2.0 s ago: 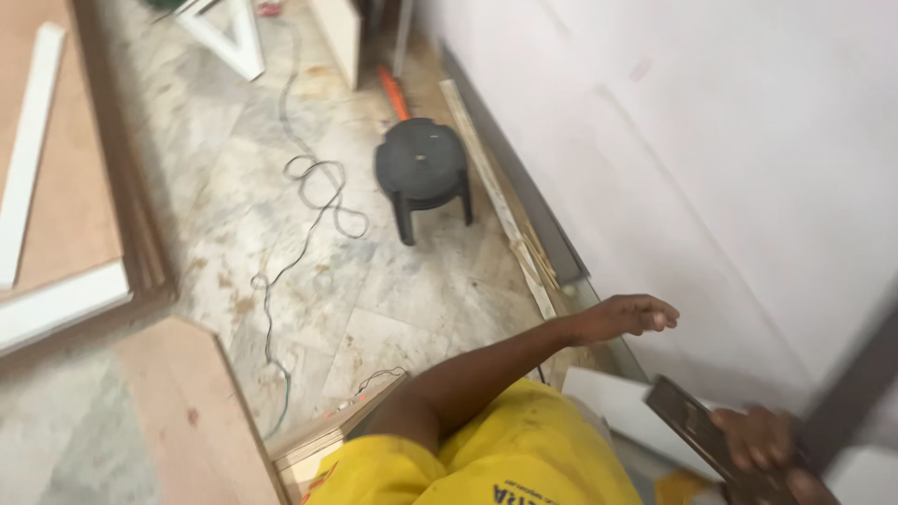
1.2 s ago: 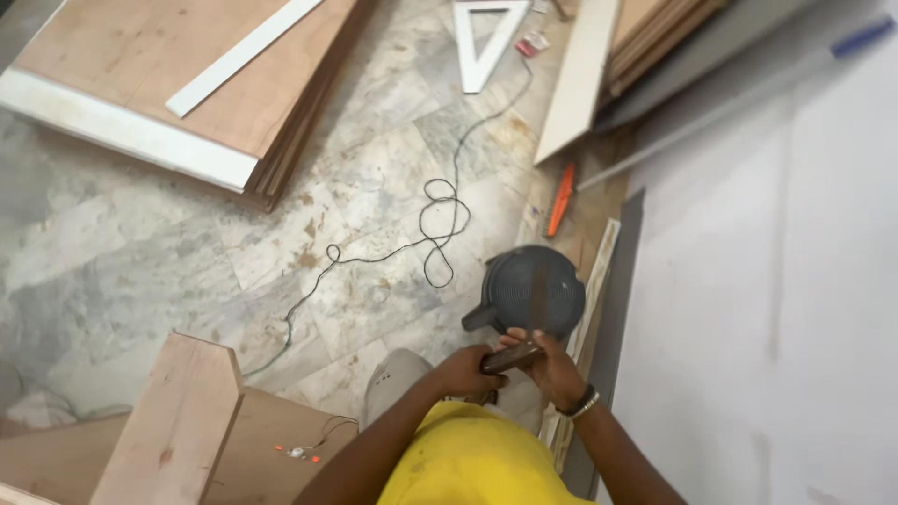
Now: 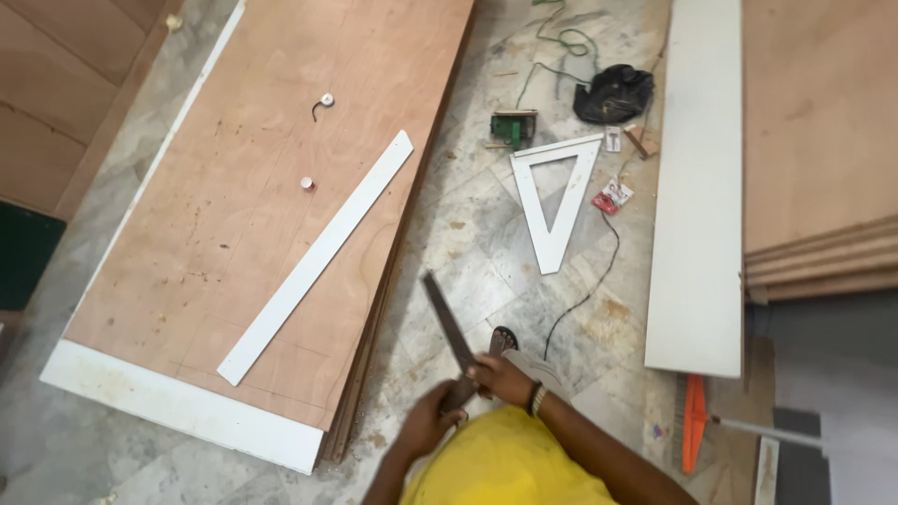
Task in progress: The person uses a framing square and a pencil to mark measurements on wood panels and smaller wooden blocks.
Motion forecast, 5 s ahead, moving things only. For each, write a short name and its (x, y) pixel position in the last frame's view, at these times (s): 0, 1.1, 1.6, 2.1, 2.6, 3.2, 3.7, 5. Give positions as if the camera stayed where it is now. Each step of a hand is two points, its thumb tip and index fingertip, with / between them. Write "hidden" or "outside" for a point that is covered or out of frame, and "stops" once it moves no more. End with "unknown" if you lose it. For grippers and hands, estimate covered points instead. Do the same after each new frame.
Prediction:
dark metal try square: (457, 345) (423, 31) outside outside outside outside outside outside
green circular saw with white base plate: (512, 130) (512, 130) (512, 130) (544, 127) (564, 74) (548, 50) stops
left hand: (471, 416)/(458, 382) (399, 73)/(402, 57) (401, 15)/(402, 5) outside outside outside outside outside
right hand: (469, 371)/(468, 374) (513, 136)/(511, 139) (516, 76)/(519, 75) (552, 114)/(542, 132) (566, 66)/(564, 77) (525, 53)/(526, 56) outside (523, 14)/(525, 18)

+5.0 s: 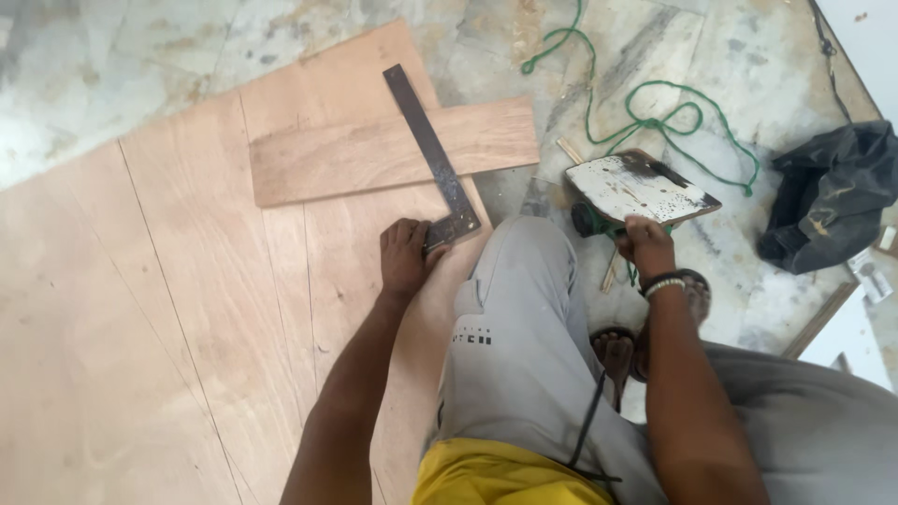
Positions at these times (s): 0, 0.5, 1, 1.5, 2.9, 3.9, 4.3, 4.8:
dark metal try square: (442, 171) (453, 116) (441, 130) (442, 140) (446, 146) (473, 114) (475, 106) (488, 135)
short plywood plank: (394, 151) (394, 151) (376, 156) (383, 173) (387, 175) (390, 173) (399, 169) (398, 177)
left hand: (448, 247)/(426, 222) (449, 193)/(429, 166) (412, 145)/(378, 120) (408, 148)/(372, 137) (443, 222)/(416, 134) (477, 188)/(466, 156) (457, 184)/(411, 123) (467, 199)/(429, 128)
right hand: (629, 226)/(624, 223) (598, 231)/(591, 236) (463, 188)/(493, 154) (466, 184)/(477, 196) (474, 185)/(476, 195) (653, 250)/(642, 254) (653, 236)/(622, 249) (654, 241)/(642, 236)

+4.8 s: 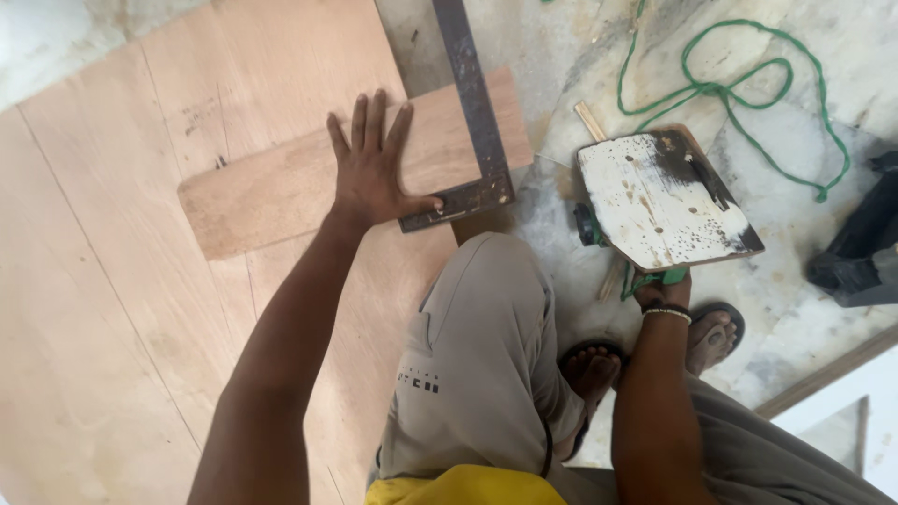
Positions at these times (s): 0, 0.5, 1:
green circular saw with white base plate: (666, 208) (678, 165) (622, 202)
left hand: (441, 206)/(402, 106) (450, 207)/(413, 118) (454, 192)/(411, 106)
right hand: (679, 249)/(667, 238) (764, 163)/(760, 143) (767, 224)/(680, 221)

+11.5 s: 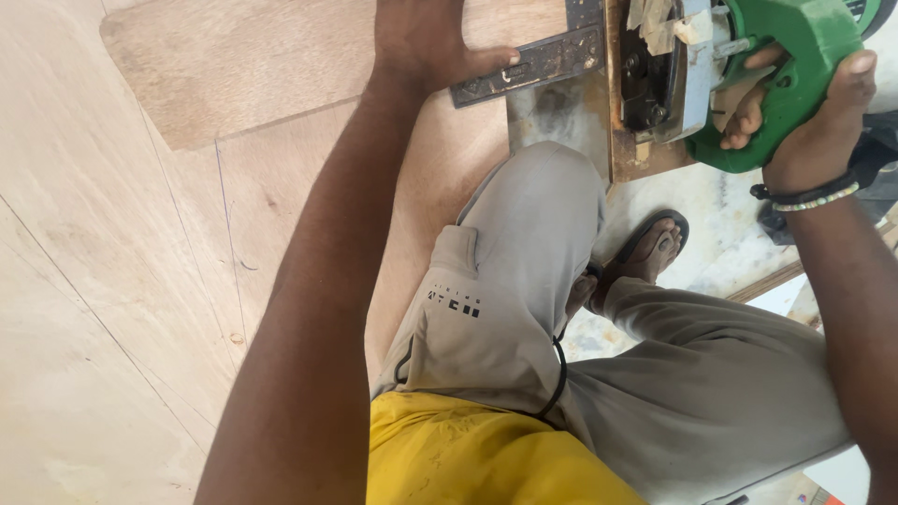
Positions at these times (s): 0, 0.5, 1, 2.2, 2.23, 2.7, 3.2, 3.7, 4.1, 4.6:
dark metal try square: hidden hidden (579, 26) outside outside outside outside outside outside outside
short plywood plank: hidden hidden (349, 45) (387, 8) (386, 4) outside outside outside outside outside
green circular saw with white base plate: (716, 73) (717, 72) (720, 77) (708, 175) (706, 173) (713, 154) stops
right hand: (874, 77)/(759, 95) (875, 80)/(755, 98) outside/(782, 88) (654, 212)/(666, 201) (654, 214)/(664, 202) (619, 136)/(599, 136) (566, 36)/(546, 46) (577, 30)/(550, 42) (583, 32)/(555, 38) (585, 33)/(557, 38)

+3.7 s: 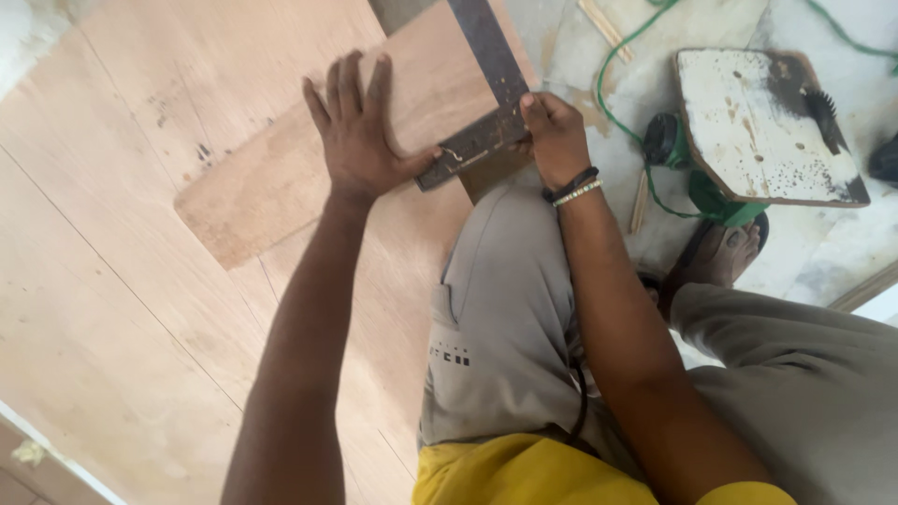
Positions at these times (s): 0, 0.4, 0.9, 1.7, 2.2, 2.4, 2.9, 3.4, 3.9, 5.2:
dark metal try square: (501, 70) (506, 81) (503, 79) (507, 67) (509, 67) (500, 57) (484, 41) (486, 46) (488, 54) (488, 65)
short plywood plank: (359, 136) (364, 135) (363, 136) (352, 143) (351, 146) (354, 137) (360, 126) (369, 111) (369, 118) (368, 124)
light blue pencil: hidden hidden hidden hidden (872, 114) (629, 93) (532, 89) (531, 83) (534, 91) (532, 97)
right hand: (526, 96)/(514, 110) (528, 99)/(514, 108) (528, 100)/(514, 107) (767, 142)/(784, 126) (731, 138)/(730, 128) (616, 109)/(607, 107) (517, 98)/(519, 123) (519, 95)/(516, 118) (520, 102)/(514, 122) (518, 107)/(513, 127)

